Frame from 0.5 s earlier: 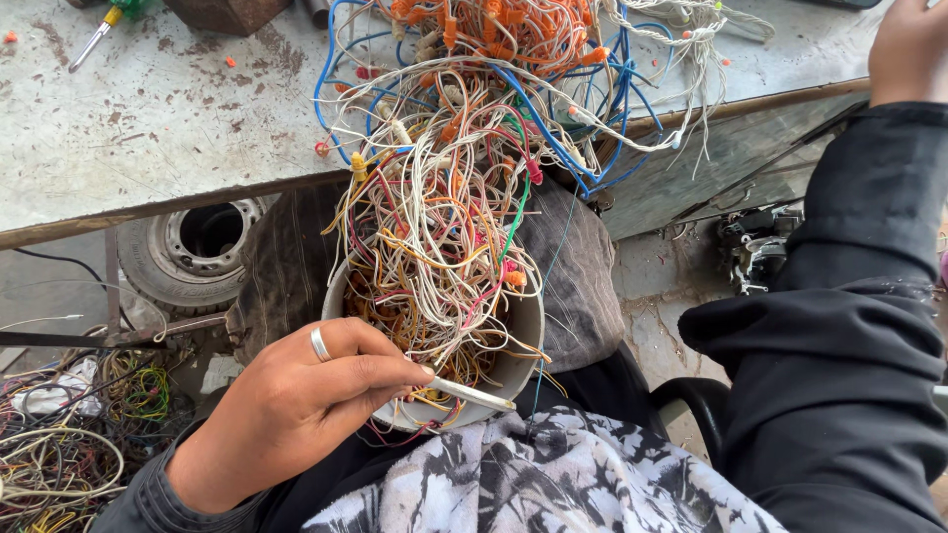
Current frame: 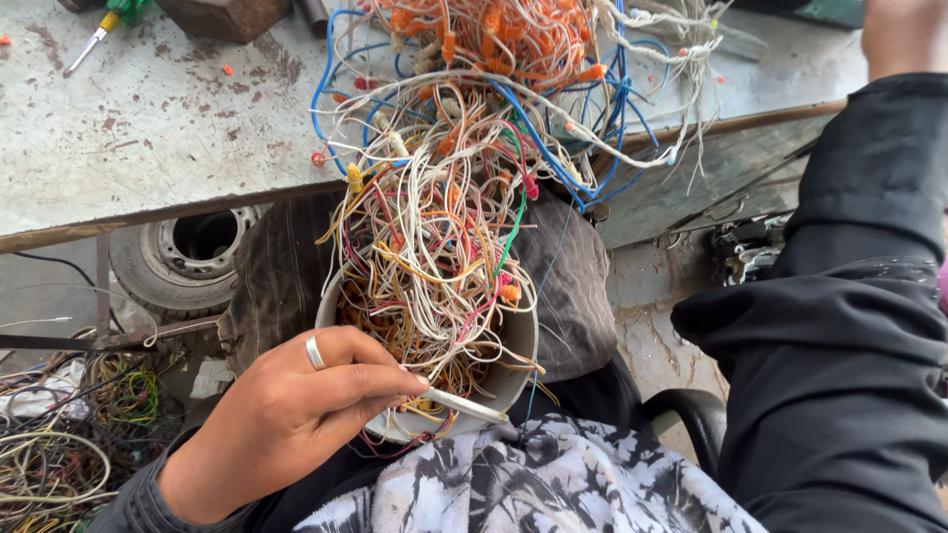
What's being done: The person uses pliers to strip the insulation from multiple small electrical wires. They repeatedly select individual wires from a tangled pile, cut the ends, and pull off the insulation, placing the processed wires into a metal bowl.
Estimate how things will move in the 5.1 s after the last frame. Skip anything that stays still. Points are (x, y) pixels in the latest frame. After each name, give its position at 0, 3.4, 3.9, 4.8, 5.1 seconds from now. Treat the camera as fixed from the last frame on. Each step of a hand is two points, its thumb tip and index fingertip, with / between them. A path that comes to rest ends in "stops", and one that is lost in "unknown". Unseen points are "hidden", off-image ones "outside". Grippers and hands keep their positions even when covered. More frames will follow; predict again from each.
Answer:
metal long-nose pliers: (432, 394) (441, 404) (443, 405) (443, 438) (493, 441)
left hand: (386, 407)/(416, 381) (383, 424)/(422, 400) (386, 427)/(427, 406) (403, 465)/(433, 470) (456, 484)/(449, 490)

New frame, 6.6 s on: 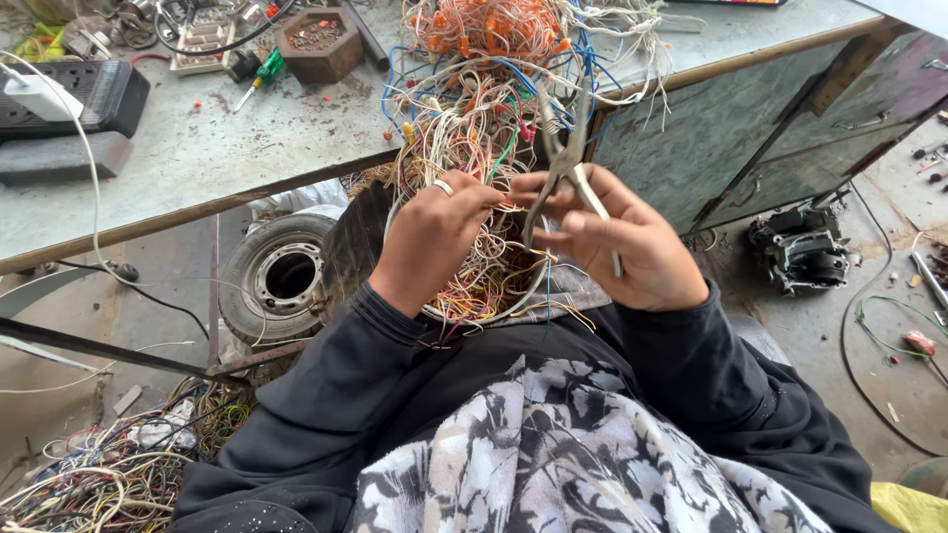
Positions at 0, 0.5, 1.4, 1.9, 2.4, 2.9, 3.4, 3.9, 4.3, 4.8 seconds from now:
metal long-nose pliers: (564, 160) (474, 226) (474, 226) (474, 222) (476, 228) (474, 235) (478, 228) (482, 217) (487, 219) (645, 128)
orange wire-end connector: (507, 198) (428, 153) (459, 219) (459, 222) (458, 226) (455, 224) (455, 225) (457, 217) hidden hidden
left hand: (487, 215)/(496, 201) (427, 159)/(421, 143) (448, 230)/(450, 213) (454, 231)/(450, 214) (455, 233)/(450, 217) (450, 228)/(444, 211) (458, 232)/(447, 217) (458, 228)/(450, 215) (427, 225)/(432, 213) (517, 217)/(540, 187)
right hand: (572, 216)/(547, 171) (510, 284)/(462, 242) (507, 250)/(463, 228) (502, 240)/(475, 260) (500, 238)/(490, 269) (490, 256)/(449, 254) (494, 262)/(459, 248) (511, 233)/(489, 261) (520, 251)/(475, 246) (664, 167)/(630, 203)

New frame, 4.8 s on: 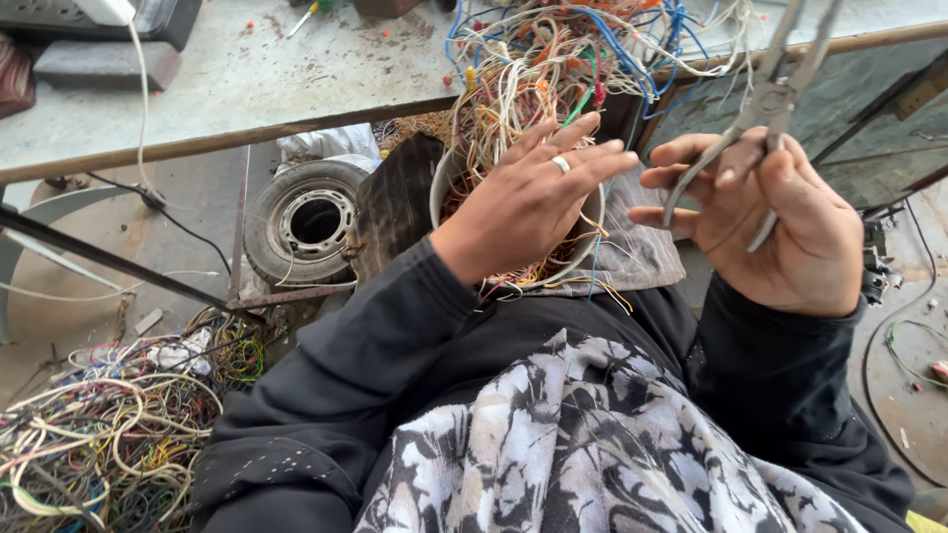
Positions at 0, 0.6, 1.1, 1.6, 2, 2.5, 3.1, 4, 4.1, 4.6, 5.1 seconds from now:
metal long-nose pliers: (769, 104) (704, 132) (687, 140) (685, 141) (675, 141) (575, 165) (531, 190) (529, 198) (529, 200) (530, 196) (545, 183)
cream wire-end connector: hidden hidden hidden hidden hidden (526, 96) (498, 108) (497, 112) (500, 117) (499, 120) (530, 158)
left hand: (592, 188)/(622, 159) (554, 186)/(551, 193) (545, 172)/(540, 171) (544, 173)/(540, 172) (544, 162)/(547, 152) (530, 99)/(531, 88) (500, 113)/(499, 101) (497, 118)/(500, 103) (498, 124)/(501, 107) (499, 126)/(494, 117) (526, 162)/(526, 146)
right hand: (782, 151)/(730, 189) (723, 177)/(679, 191) (705, 186)/(661, 202) (705, 188)/(662, 206) (693, 190)/(654, 203) (602, 214)/(568, 224) (557, 220)/(527, 227) (551, 230)/(522, 228) (550, 231)/(521, 227) (556, 230)/(523, 224) (572, 210)/(538, 215)

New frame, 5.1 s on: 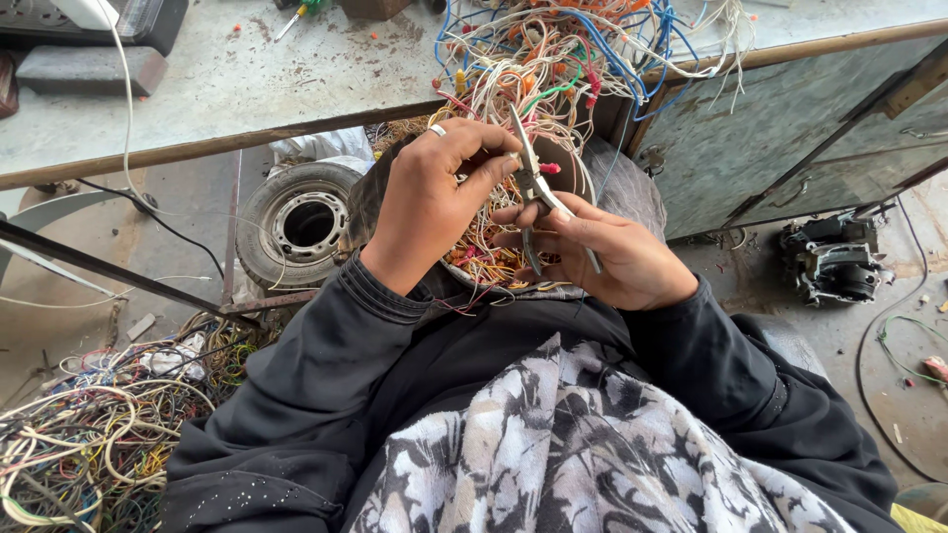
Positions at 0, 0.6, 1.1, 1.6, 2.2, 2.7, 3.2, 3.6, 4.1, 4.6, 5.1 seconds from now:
metal long-nose pliers: (532, 182) (529, 172) (527, 174) (525, 183) (539, 183) (607, 146) (722, 111) (665, 131) (519, 220) (507, 233) (512, 230)
cream wire-end connector: (515, 157) (511, 154) (509, 165) (513, 168) (530, 174) hidden hidden hidden hidden hidden hidden
red wire-end connector: (550, 169) (550, 169) (550, 169) (550, 169) (550, 169) (550, 169) (583, 157) (605, 149) (496, 120) (479, 188) (496, 219)
left hand: (512, 161)/(512, 145) (505, 162)/(507, 146) (507, 173)/(510, 155) (510, 176)/(508, 160) (524, 179)/(523, 163) (507, 185)/(507, 174) (567, 174)/(575, 166) (570, 153)/(571, 142) (478, 129)/(478, 108) (470, 195)/(464, 177) (491, 222)/(490, 203)
right hand: (560, 208)/(526, 214) (559, 193)/(521, 204) (547, 190)/(533, 219) (555, 178)/(545, 238) (552, 182)/(547, 237) (611, 178)/(592, 205) (726, 146)/(687, 196) (670, 164)/(635, 197) (536, 233)/(493, 249) (518, 254)/(478, 257) (526, 248)/(488, 248)

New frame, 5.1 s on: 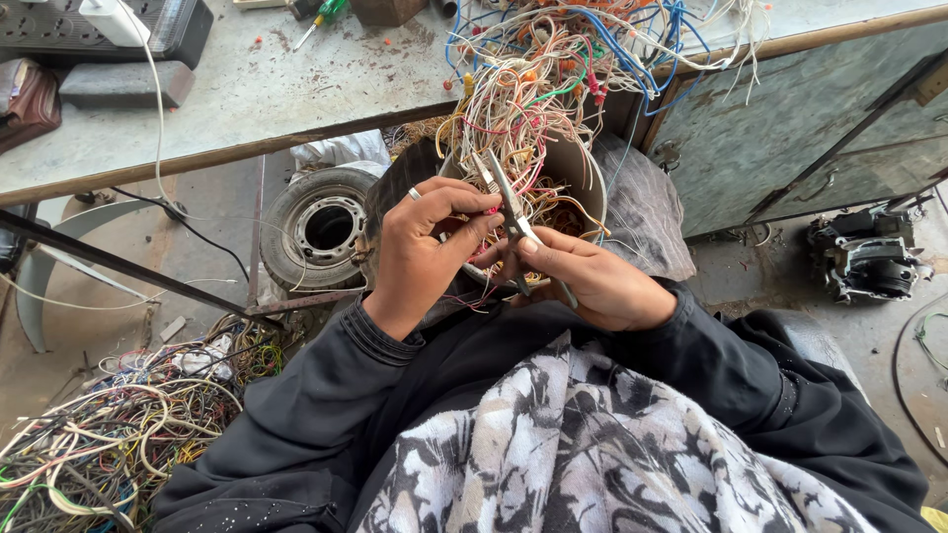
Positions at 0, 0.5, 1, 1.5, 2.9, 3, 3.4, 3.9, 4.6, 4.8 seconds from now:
metal long-nose pliers: (517, 227) (523, 222) (519, 220) (531, 220) (609, 166) (611, 166) (604, 163) (549, 189) (536, 204) (535, 204)
small pale wire-end connector: hidden hidden hidden hidden hidden hidden hidden (493, 108) (527, 192) (525, 196)
left hand: (495, 219)/(494, 200) (500, 228)/(501, 203) (497, 220)/(499, 201) (509, 243)/(512, 217) (548, 165)/(563, 126) (551, 171)/(555, 145) (533, 186)/(521, 170) (500, 109)/(492, 102) (508, 196)/(523, 175) (512, 201)/(522, 178)
right hand: (531, 244)/(494, 245) (537, 234)/(518, 274) (529, 233)/(526, 274) (571, 201)/(520, 231) (619, 188)/(603, 191) (622, 188)/(601, 189) (617, 184)/(602, 192) (569, 206)/(544, 204) (559, 220)/(529, 199) (554, 219)/(523, 208)

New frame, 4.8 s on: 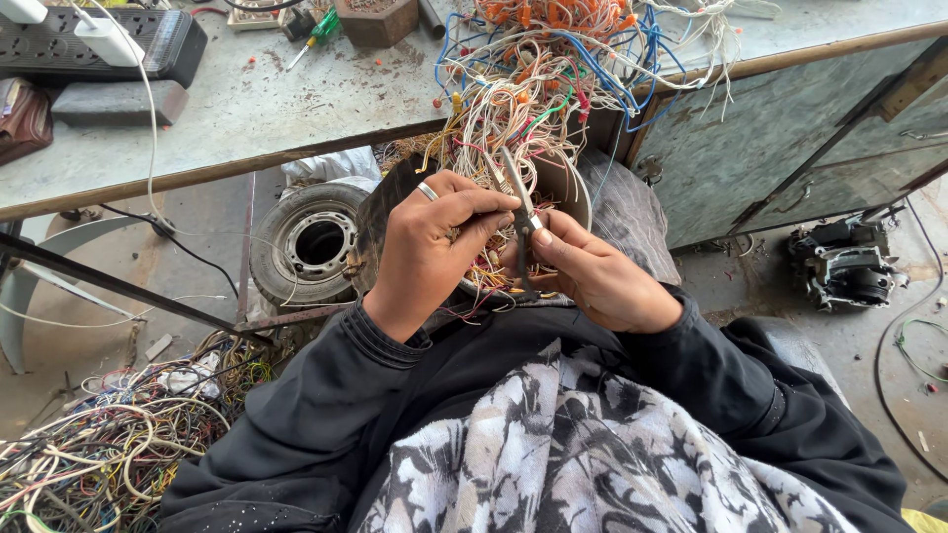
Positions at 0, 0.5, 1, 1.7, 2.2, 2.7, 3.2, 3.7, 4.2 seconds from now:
metal long-nose pliers: (524, 219) (531, 220) (535, 206) (581, 178) (617, 157) (601, 166) (543, 203) (513, 226) (511, 228)
pink-red wire-end connector: hidden hidden hidden hidden hidden hidden (508, 148) (482, 156) (495, 213)
left hand: (502, 217)/(511, 195) (509, 224)/(519, 206) (494, 208)/(501, 192) (476, 192)/(485, 180) (521, 158)/(540, 123) (543, 178)/(543, 151) (503, 151)/(492, 135) (479, 163)/(472, 151) (487, 224)/(487, 211)
right hand: (543, 233)/(513, 223) (541, 234)/(518, 234) (537, 225)/(521, 230) (597, 195)/(574, 206) (627, 180)/(611, 186) (609, 185)/(597, 188) (561, 222)/(540, 224) (535, 242)/(509, 231) (530, 247)/(499, 236)

